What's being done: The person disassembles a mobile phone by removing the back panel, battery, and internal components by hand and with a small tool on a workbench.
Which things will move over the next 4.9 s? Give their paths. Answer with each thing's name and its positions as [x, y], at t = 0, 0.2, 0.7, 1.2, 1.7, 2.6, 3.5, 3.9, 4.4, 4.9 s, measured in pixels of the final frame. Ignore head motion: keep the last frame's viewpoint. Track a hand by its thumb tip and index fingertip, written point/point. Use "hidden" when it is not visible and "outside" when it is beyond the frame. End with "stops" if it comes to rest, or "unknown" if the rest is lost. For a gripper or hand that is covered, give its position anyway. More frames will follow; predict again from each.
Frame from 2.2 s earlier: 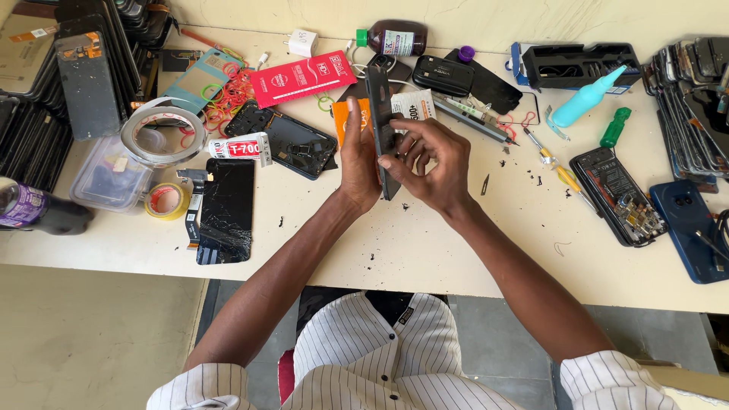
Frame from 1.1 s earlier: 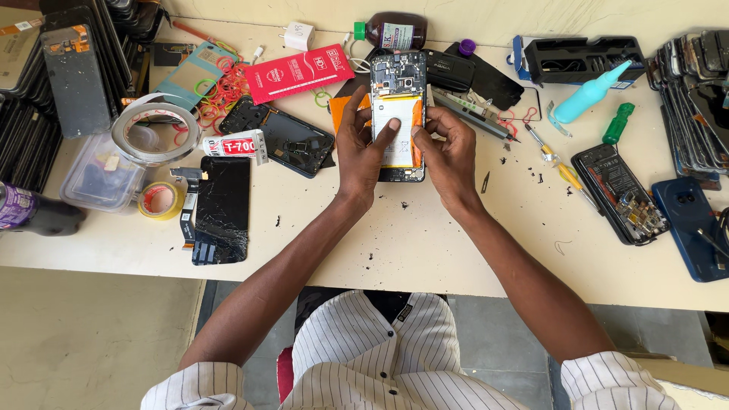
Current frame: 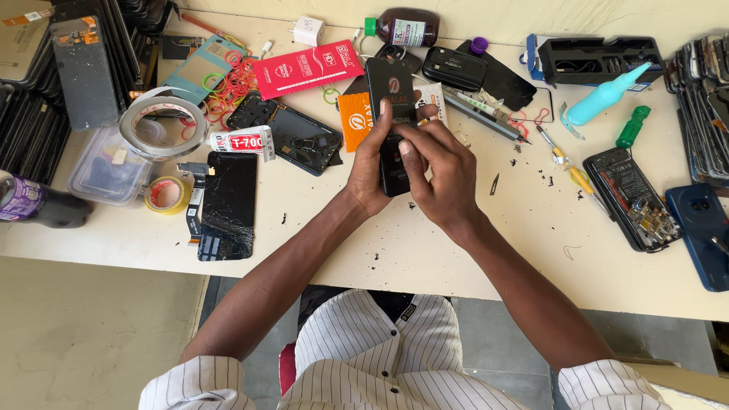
black smartphone with open back: [394, 128] [400, 130] [407, 136] stops
left hand: [375, 103]/[420, 101] [376, 102]/[430, 95] [377, 108]/[445, 110] [388, 113]/[448, 127] [390, 113]/[449, 116] [390, 113]/[448, 136] [384, 113]/[448, 136] [361, 108]/[445, 113] [363, 108]/[446, 138] [367, 109]/[447, 125]
right hand: [407, 143]/[401, 127] [451, 124]/[442, 124] [466, 109]/[432, 120] [455, 112]/[429, 138] [454, 113]/[432, 135] [453, 115]/[428, 139] [451, 113]/[432, 143] [449, 113]/[430, 127] [445, 115]/[439, 129] [449, 115]/[441, 127]

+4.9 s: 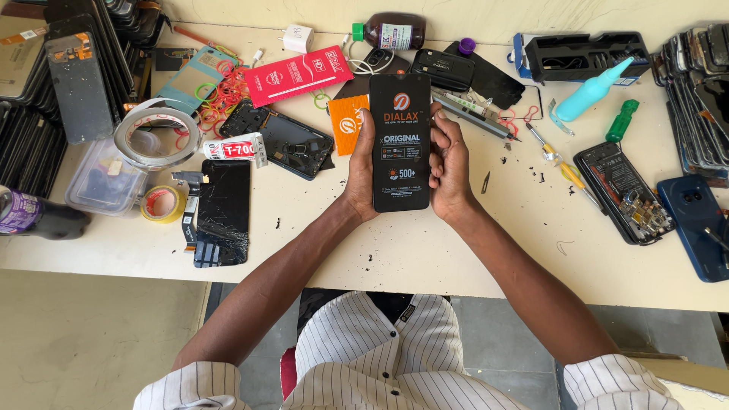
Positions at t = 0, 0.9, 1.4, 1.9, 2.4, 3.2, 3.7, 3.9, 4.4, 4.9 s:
left hand: [356, 112]/[436, 126] [358, 112]/[435, 106] stops
right hand: [438, 116]/[431, 128] [437, 116]/[444, 145] [437, 116]/[448, 149] [437, 116]/[447, 148] [438, 117]/[447, 148] [437, 117]/[448, 150] [436, 117]/[446, 148] [437, 117]/[447, 150] [437, 116]/[434, 135] [435, 118]/[421, 120]

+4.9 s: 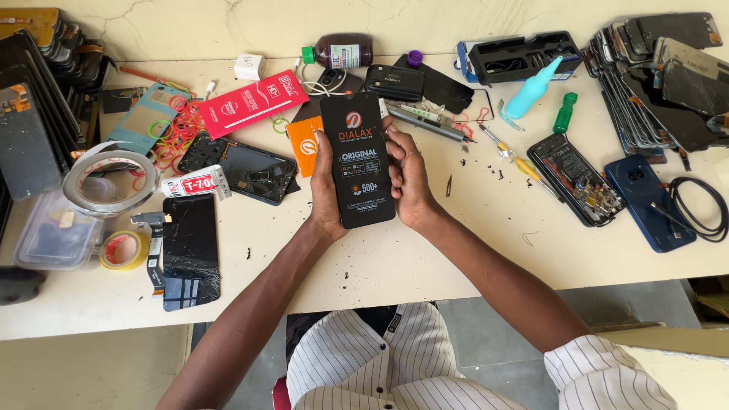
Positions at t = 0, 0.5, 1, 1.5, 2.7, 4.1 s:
left hand: [311, 132]/[388, 120] [312, 128]/[388, 126] [312, 131]/[387, 120] [312, 131]/[387, 120] [309, 131]/[387, 120] [316, 130]/[374, 128]
right hand: [392, 130]/[378, 134] [393, 128]/[382, 153] [393, 127]/[386, 155] [392, 129]/[392, 157] [392, 130]/[391, 157] [357, 154]/[358, 105]

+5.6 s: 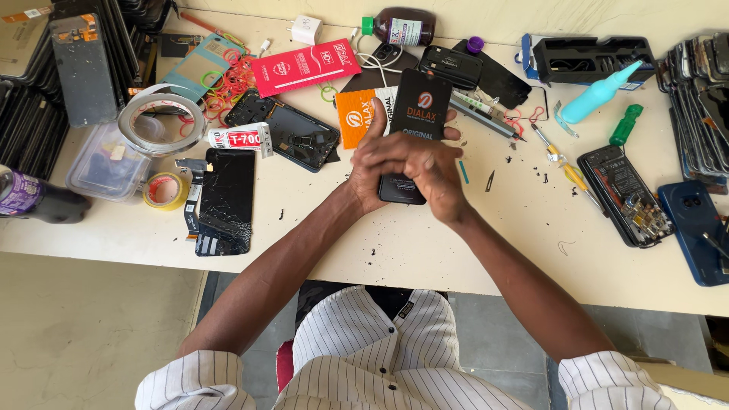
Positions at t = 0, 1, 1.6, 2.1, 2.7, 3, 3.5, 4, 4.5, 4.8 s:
black smartphone with open back: [413, 137] [412, 140] [406, 134] [392, 122] [403, 130] [392, 123] [387, 120] [390, 123] [391, 123] [376, 116]
left hand: [370, 104]/[442, 120] [373, 98]/[452, 109] [361, 99]/[439, 110] [345, 88]/[429, 86] [360, 94]/[432, 97] [346, 90]/[427, 86] [340, 92]/[421, 81] [344, 94]/[421, 86] [344, 94]/[421, 85] [328, 95]/[397, 72]
right hand: [430, 159]/[371, 161] [491, 91]/[468, 81] [455, 103]/[431, 115] [395, 160]/[438, 61] [431, 108]/[439, 69] [405, 153]/[429, 72] [396, 158]/[430, 76] [408, 146]/[428, 77] [434, 108]/[433, 76] [417, 117]/[416, 114]

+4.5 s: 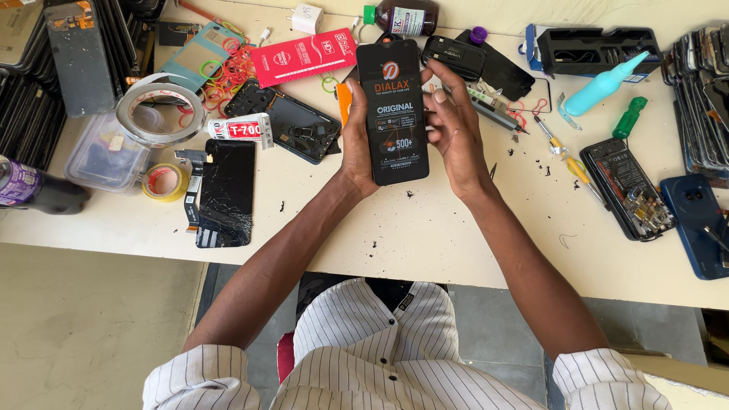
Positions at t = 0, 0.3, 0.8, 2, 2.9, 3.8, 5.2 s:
black smartphone with open back: [393, 113] [378, 105] [403, 95] [410, 141] [412, 141] [399, 163] [405, 165]
white phone battery with yellow edges: hidden hidden hidden [407, 158] [411, 158] [400, 178] [404, 180]
left hand: [345, 82]/[424, 73] [329, 82]/[400, 59] [384, 91]/[371, 74] [425, 134]/[434, 124] [423, 136]/[431, 123] [408, 147]/[421, 144] [374, 126]/[426, 149]
right hand: [438, 97]/[436, 64] [420, 107]/[419, 104] [408, 123]/[415, 109] [430, 126]/[437, 119] [428, 125]/[438, 120] [419, 137]/[425, 133] [403, 150]/[410, 144]

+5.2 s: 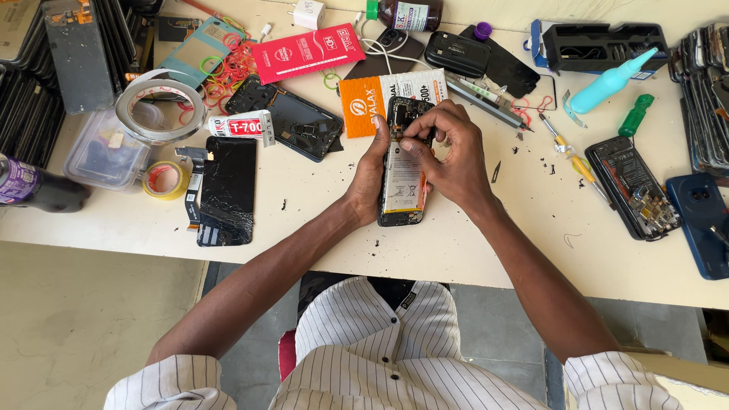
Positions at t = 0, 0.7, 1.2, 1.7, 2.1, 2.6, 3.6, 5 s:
black smartphone with open back: [406, 162] [388, 150] [361, 136] [363, 138] [361, 138] [360, 137] [385, 149] [378, 146]
white phone battery with yellow edges: [404, 177] [390, 161] [367, 147] [367, 149] [367, 149] [365, 148] [391, 161] [442, 151]
left hand: [375, 122]/[428, 145] [363, 113]/[409, 116] [347, 112]/[374, 91] [349, 112]/[379, 95] [347, 113]/[377, 98] [346, 113]/[379, 97] [350, 108]/[414, 133] [338, 105]/[398, 109]
right hand: [404, 146]/[411, 140] [419, 143]/[415, 139] [398, 183]/[397, 177] [397, 186]/[397, 179] [396, 182]/[397, 178] [396, 182]/[395, 174] [411, 146]/[411, 140] [450, 127]/[448, 115]

